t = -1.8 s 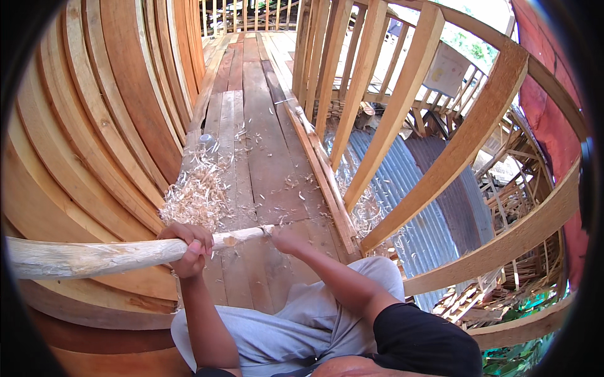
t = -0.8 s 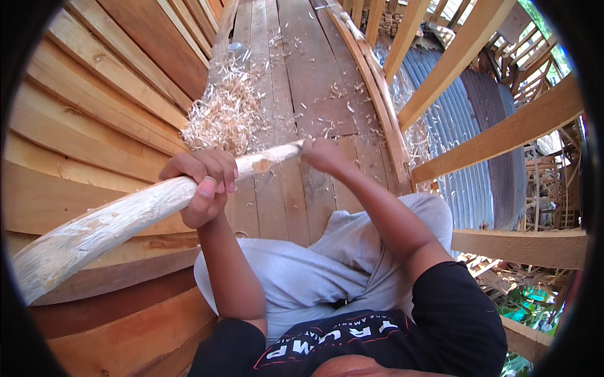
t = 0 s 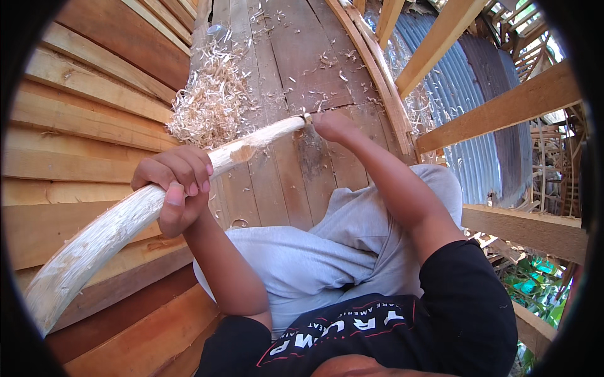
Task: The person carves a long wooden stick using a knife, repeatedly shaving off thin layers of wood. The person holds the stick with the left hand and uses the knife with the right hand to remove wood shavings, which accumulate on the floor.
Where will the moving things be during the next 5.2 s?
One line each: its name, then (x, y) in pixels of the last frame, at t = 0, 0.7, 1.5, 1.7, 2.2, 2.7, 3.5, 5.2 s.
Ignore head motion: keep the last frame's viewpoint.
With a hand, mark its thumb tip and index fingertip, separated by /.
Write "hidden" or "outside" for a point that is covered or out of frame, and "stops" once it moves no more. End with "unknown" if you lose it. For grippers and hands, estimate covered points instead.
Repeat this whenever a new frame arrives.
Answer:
knife with dark handle: (308, 119) (287, 129) (311, 120) (317, 118) (289, 126) (308, 121) (300, 122) (299, 124)
left hand: (179, 192)/(173, 190) (176, 195)/(171, 193) (180, 192)/(174, 190) (199, 191)/(188, 189) (180, 183)/(176, 183) (181, 169)/(178, 169) (160, 167)/(164, 170) (165, 172)/(164, 172)
right hand: (310, 123)/(316, 128) (301, 126)/(306, 129) (326, 123)/(326, 125) (329, 121)/(330, 122) (301, 125)/(304, 130) (311, 120)/(316, 126) (308, 117)/(315, 126) (304, 124)/(307, 128)

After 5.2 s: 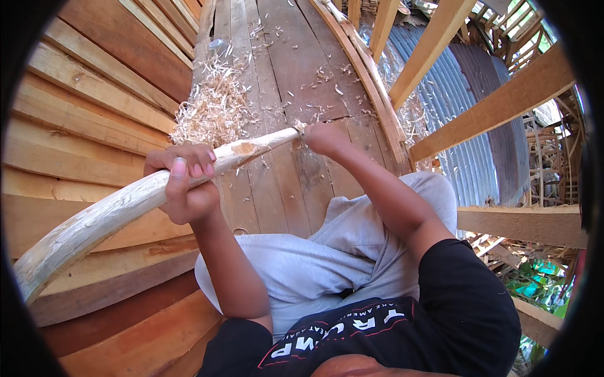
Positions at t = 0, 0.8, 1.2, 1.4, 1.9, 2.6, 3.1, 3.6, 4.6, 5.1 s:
long pale wooden stick: (151, 191) (155, 192) (153, 195) (155, 191) (137, 198) (130, 198) (129, 201) (115, 219) stops
knife with dark handle: (301, 133) (298, 134) (281, 139) (310, 131) (311, 131) (322, 107) stops
left hand: (177, 167)/(176, 168) (177, 169)/(176, 172) (173, 171)/(172, 173) (179, 171)/(178, 171) (157, 179)/(160, 179) (148, 171)/(153, 174) (149, 173)/(152, 176) (129, 189)/(135, 192) (133, 183)/(136, 185) (131, 184)/(136, 188)
right hand: (306, 133)/(309, 138) (299, 129)/(308, 137) (293, 133)/(300, 140) (316, 126)/(323, 132) (318, 136)/(324, 140) (331, 115)/(336, 112) (314, 147)/(328, 136) (313, 146)/(313, 147) (330, 108)/(329, 106) (332, 121)/(330, 120)

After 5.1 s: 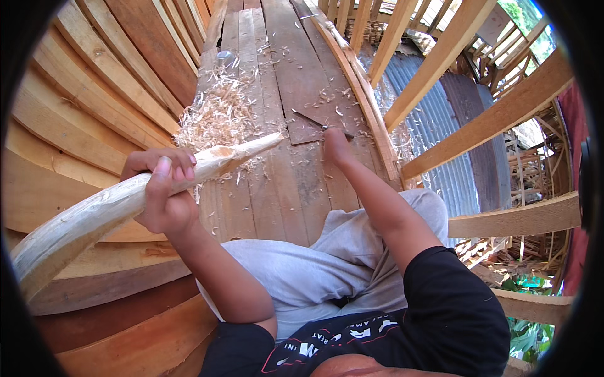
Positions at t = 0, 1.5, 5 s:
long pale wooden stick: (134, 195) (141, 167) (183, 139)
left hand: (160, 164)/(163, 170) (186, 140)/(179, 146) (104, 201)/(38, 185)
right hand: (328, 141)/(326, 139) (304, 169)/(305, 168) (286, 174)/(280, 161)

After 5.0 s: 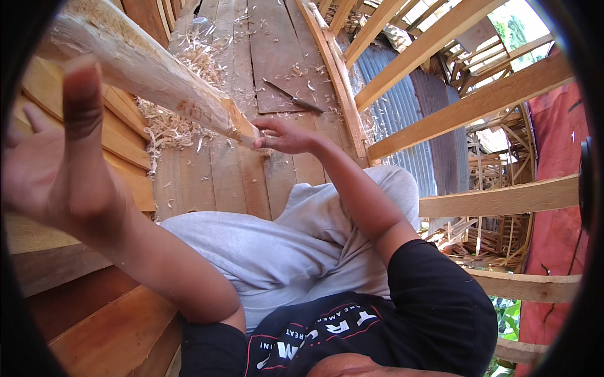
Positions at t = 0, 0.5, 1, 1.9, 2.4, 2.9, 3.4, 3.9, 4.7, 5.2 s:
long pale wooden stick: (156, 77) (138, 70) (136, 67) (136, 69) (135, 70) (127, 62) (121, 82) (164, 98) (180, 90) (165, 93)
knife with dark handle: (293, 99) (293, 104) (297, 101) (296, 108) (291, 112) (293, 111) (294, 112) (278, 116) (267, 115) (283, 114)
right hand: (255, 141)/(248, 128) (311, 116)/(315, 108) (309, 108)/(306, 103) (297, 119)/(301, 120) (294, 129)/(296, 127) (295, 121)/(297, 122) (299, 105)/(303, 103) (281, 115)/(284, 132) (280, 113)/(280, 122) (292, 116)/(291, 123)

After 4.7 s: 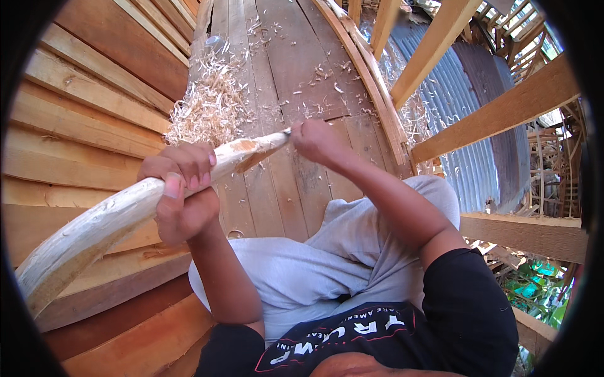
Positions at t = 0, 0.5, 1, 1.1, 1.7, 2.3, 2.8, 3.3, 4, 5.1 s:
long pale wooden stick: (143, 200) (138, 200) (137, 202) (139, 198) (125, 204) (131, 206) (146, 217) (126, 205) (133, 201) (137, 198)
knife with dark handle: (288, 133) (308, 127) (305, 128) (304, 126) (288, 128) (299, 123) (282, 141) (267, 145) (295, 136) (278, 140)
left hand: (176, 191)/(177, 186) (165, 185)/(168, 182) (165, 184)/(168, 182) (168, 182)/(172, 180) (145, 187)/(152, 184) (160, 193)/(161, 191) (188, 198)/(178, 183) (162, 162)/(158, 171) (153, 166)/(152, 173) (154, 166)/(155, 176)
right hand: (299, 130)/(303, 138) (315, 129)/(319, 134) (315, 123)/(323, 134) (319, 123)/(322, 133) (300, 125)/(309, 134) (299, 123)/(309, 143) (294, 135)/(302, 146) (277, 137)/(283, 147) (301, 140)/(308, 149) (287, 131)/(296, 144)

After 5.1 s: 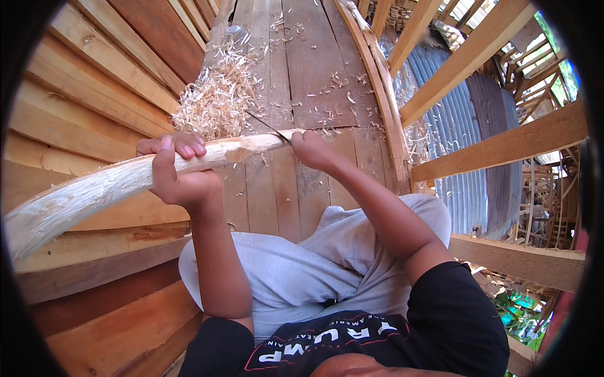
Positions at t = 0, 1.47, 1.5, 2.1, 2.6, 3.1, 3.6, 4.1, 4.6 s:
knife with dark handle: (284, 139) (303, 138) (301, 139) (294, 138) (318, 138) (321, 121) (315, 132) (313, 127) (329, 115)
left hand: (166, 143)/(164, 153) (180, 138)/(177, 147) (179, 139)/(176, 146) (170, 144)/(166, 150) (176, 135)/(172, 141) (163, 141)/(165, 150) (165, 137)/(165, 147) stops
right hand: (295, 131)/(301, 145) (306, 134)/(309, 146) (304, 134)/(308, 146) (307, 143)/(309, 145) (325, 141)/(328, 145) (317, 125)/(321, 132) (315, 139)/(321, 143) (315, 128)/(323, 142) (330, 117)/(329, 129)

